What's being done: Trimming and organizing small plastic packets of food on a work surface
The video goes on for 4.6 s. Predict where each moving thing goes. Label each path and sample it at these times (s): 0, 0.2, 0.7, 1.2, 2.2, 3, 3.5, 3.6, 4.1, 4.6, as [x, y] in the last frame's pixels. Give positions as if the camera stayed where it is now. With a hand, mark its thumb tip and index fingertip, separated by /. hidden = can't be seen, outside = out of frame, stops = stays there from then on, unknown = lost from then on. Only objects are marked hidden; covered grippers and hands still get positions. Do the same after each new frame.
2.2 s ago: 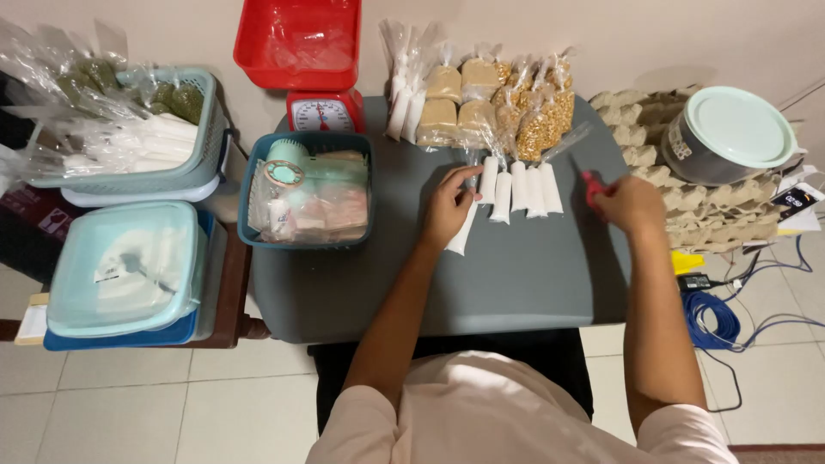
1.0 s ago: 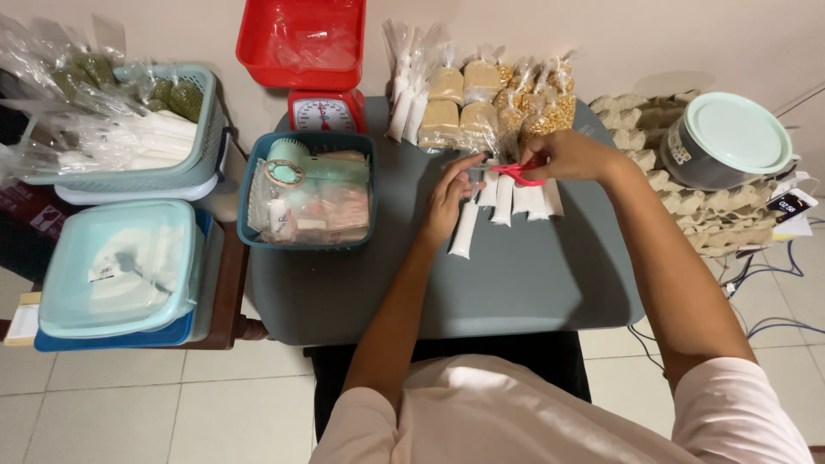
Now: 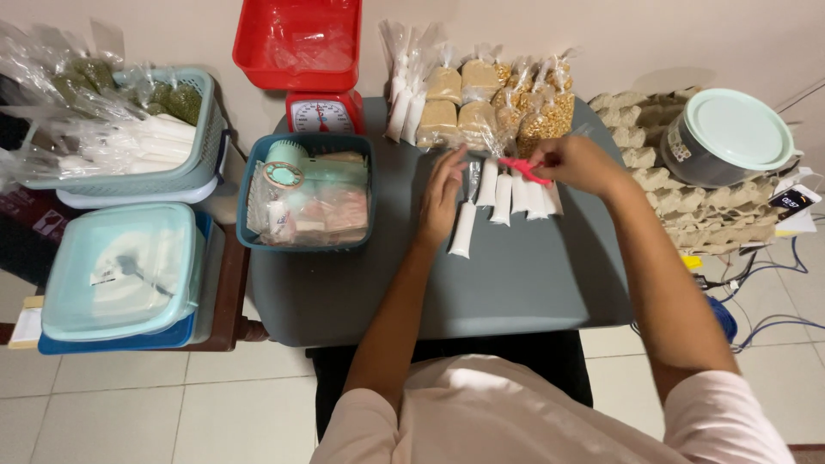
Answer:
red-handled scissors: [516, 165] [556, 149] [596, 162] [588, 164] [568, 172] [572, 177] stops
slim white powder packet: [463, 228] [464, 228] [464, 228] [464, 228] [469, 219] [453, 176] [444, 185] [442, 184] [448, 182] [410, 123]
clear plastic scrap: [464, 151] [447, 157] [454, 141] outside hidden hidden hidden hidden hidden hidden
left hand: [456, 177]/[466, 150] [448, 168]/[452, 155] [465, 149]/[463, 152] [324, 14]/[330, 1] [476, 232]/[458, 216] [456, 167]/[457, 152] [449, 172]/[453, 162] [443, 170]/[450, 164] [459, 184]/[441, 169] [418, 140]/[399, 122]
right hand: [533, 179]/[530, 168] [559, 160]/[559, 148] [594, 173]/[600, 172] [592, 176]/[593, 172] [572, 180]/[580, 184] [468, 189]/[469, 180] [440, 206]/[447, 196] [440, 206]/[446, 197] [446, 203]/[455, 193] [450, 200]/[455, 189]

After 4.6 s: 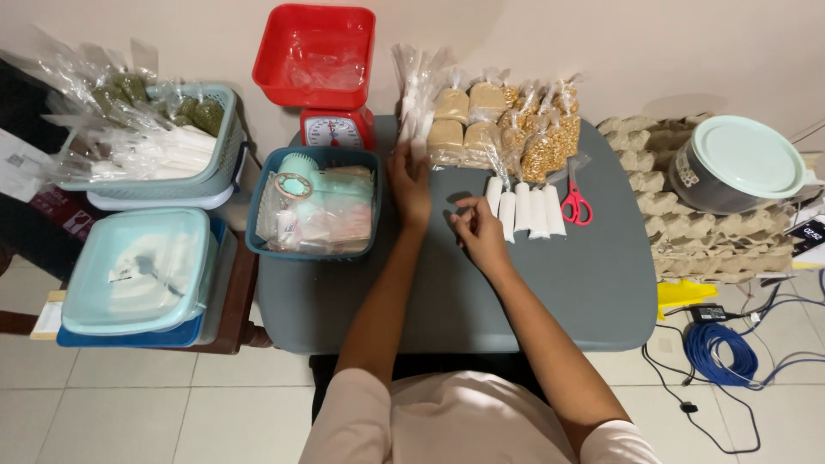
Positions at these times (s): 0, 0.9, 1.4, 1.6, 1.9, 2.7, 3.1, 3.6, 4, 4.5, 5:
slim white powder packet: [492, 195] [492, 195] [492, 195] [492, 195] [497, 196] [459, 214] [464, 216] [465, 209] [462, 208] [468, 210] [468, 201]
left hand: [425, 158]/[407, 141] [421, 161]/[411, 139] [428, 161]/[411, 136] [467, 167]/[456, 148] [501, 195]/[493, 175] [466, 196]/[465, 195] [475, 206]/[456, 181] [478, 226]/[470, 192] [464, 225]/[462, 189] [464, 211]/[462, 197] [471, 218]/[476, 194]
right hand: [453, 217]/[459, 207] [452, 217]/[455, 208] [453, 217]/[456, 210] [480, 204]/[481, 205] [532, 190]/[516, 193] [509, 194]/[496, 198] [485, 200]/[480, 196] [498, 204]/[486, 195] [495, 203]/[486, 198] [501, 200]/[493, 196] [501, 199]/[493, 196]

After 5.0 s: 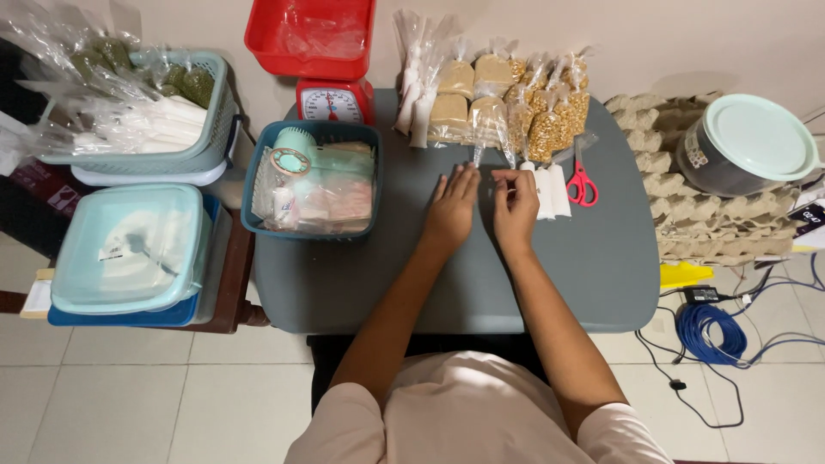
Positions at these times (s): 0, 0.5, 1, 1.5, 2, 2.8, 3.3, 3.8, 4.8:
slim white powder packet: [470, 180] [469, 176] [472, 190] [473, 216] [477, 222] [477, 224] [475, 222] [483, 234] [477, 225]
left hand: [472, 198]/[478, 173] [480, 208]/[477, 174] [483, 199]/[464, 175] [492, 198]/[478, 176] [494, 185]/[498, 187] [490, 193]/[489, 198] [485, 187]/[492, 188] [494, 200]/[497, 205] [480, 187]/[476, 174]
right hand: [505, 179]/[496, 176] [501, 180]/[494, 175] [504, 180]/[496, 174] [507, 169]/[500, 166] [480, 148]/[471, 161] [477, 138]/[467, 150] [467, 174]/[465, 168] [492, 130]/[492, 123] [577, 193]/[593, 189]

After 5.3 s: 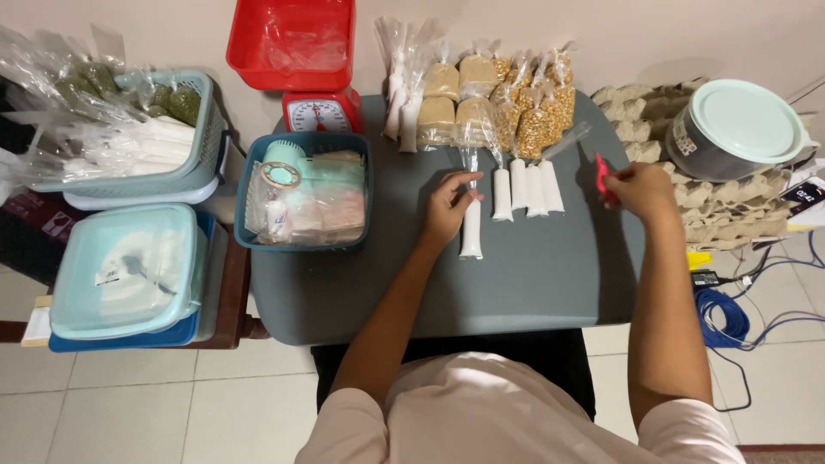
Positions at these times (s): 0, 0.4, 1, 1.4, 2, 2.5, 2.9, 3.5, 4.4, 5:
red-handled scissors: [602, 177] [582, 162] [520, 173] [515, 166] [517, 167] [512, 166] [514, 160] [590, 159] [577, 173] [578, 174]
clear plastic scrap: hidden hidden hidden hidden hidden [475, 145] [459, 144] [361, 42] hidden hidden
left hand: [474, 190]/[479, 174] [472, 202]/[477, 168] [462, 172]/[477, 151] [463, 162]/[479, 146] [467, 162]/[483, 148] [470, 160]/[487, 148] [467, 143]/[481, 126] [364, 47]/[373, 34] [461, 165]/[444, 149] [481, 215]/[465, 204]
right hand: [601, 188]/[612, 184] [584, 178]/[583, 170] [532, 185]/[530, 173] [525, 175]/[521, 163] [527, 173]/[522, 169] [523, 169]/[520, 166] [527, 167]/[524, 160] [592, 173]/[611, 164] [580, 184]/[590, 175] [563, 173]/[569, 169]

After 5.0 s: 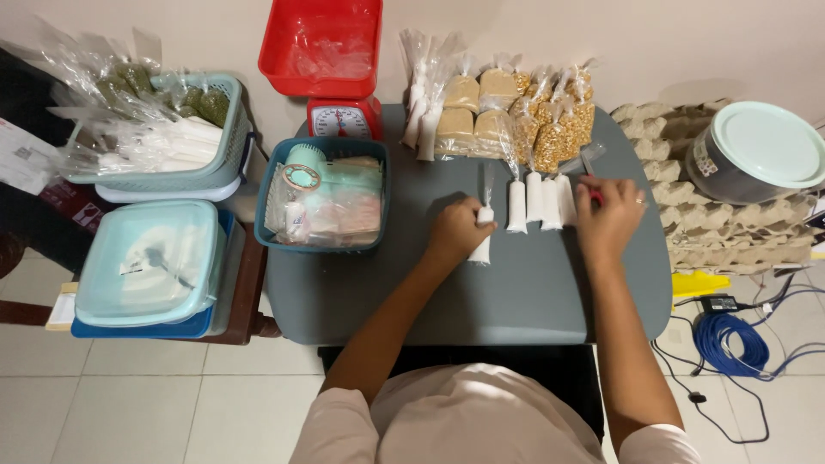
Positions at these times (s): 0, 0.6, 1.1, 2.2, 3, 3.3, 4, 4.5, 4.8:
slim white powder packet: [482, 236] [469, 188] [461, 193] [466, 190] [243, 109] [166, 138] [162, 149] hidden hidden
slim white powder packet: [517, 206] [517, 206] [517, 206] [517, 206] [517, 206] [517, 206] [517, 206] [517, 206] [508, 193]
left hand: [495, 226]/[479, 214] [476, 175]/[472, 162] [464, 177]/[464, 166] [468, 177]/[465, 164] [225, 85]/[206, 69] [148, 116]/[130, 121] [183, 158]/[108, 157] [190, 101]/[138, 89] [374, 129]/[326, 104]
right hand: [579, 188]/[585, 185] [460, 204]/[472, 179] [454, 210]/[461, 191] [461, 211]/[462, 193] [461, 210]/[463, 193] [462, 211]/[461, 196] [457, 212]/[457, 196] [468, 208]/[468, 201] [503, 195]/[517, 181]

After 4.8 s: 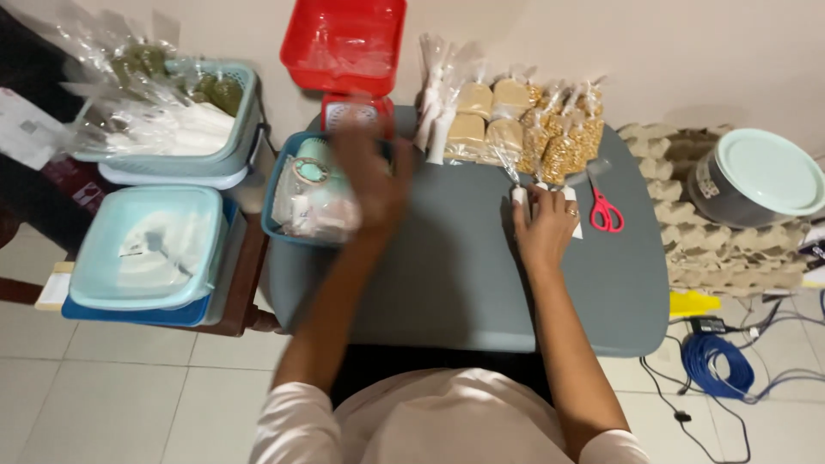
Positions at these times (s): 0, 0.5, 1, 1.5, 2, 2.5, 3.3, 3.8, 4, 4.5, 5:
slim white powder packet: [520, 202] [512, 208] [498, 207] [493, 234] [491, 238] [491, 241] [493, 246] [495, 246] [494, 243] [488, 207] [485, 213]
left hand: [399, 130]/[356, 100] [510, 205]/[500, 185] [498, 196]/[497, 183] [506, 205]/[509, 193] [509, 212]/[512, 203] [511, 208]/[515, 209] [514, 209]/[516, 216] [519, 228]/[518, 215] [515, 221]/[515, 207] [478, 185]/[475, 178] [496, 190]/[498, 180]
right hand: [516, 205]/[531, 191] [509, 210]/[526, 195] [492, 211]/[506, 194] [512, 195]/[516, 190] [522, 192]/[515, 198] [521, 191]/[512, 197] [526, 190]/[512, 198] [527, 189]/[512, 193] [520, 192]/[511, 193] [482, 212]/[482, 200] [472, 222]/[478, 212]

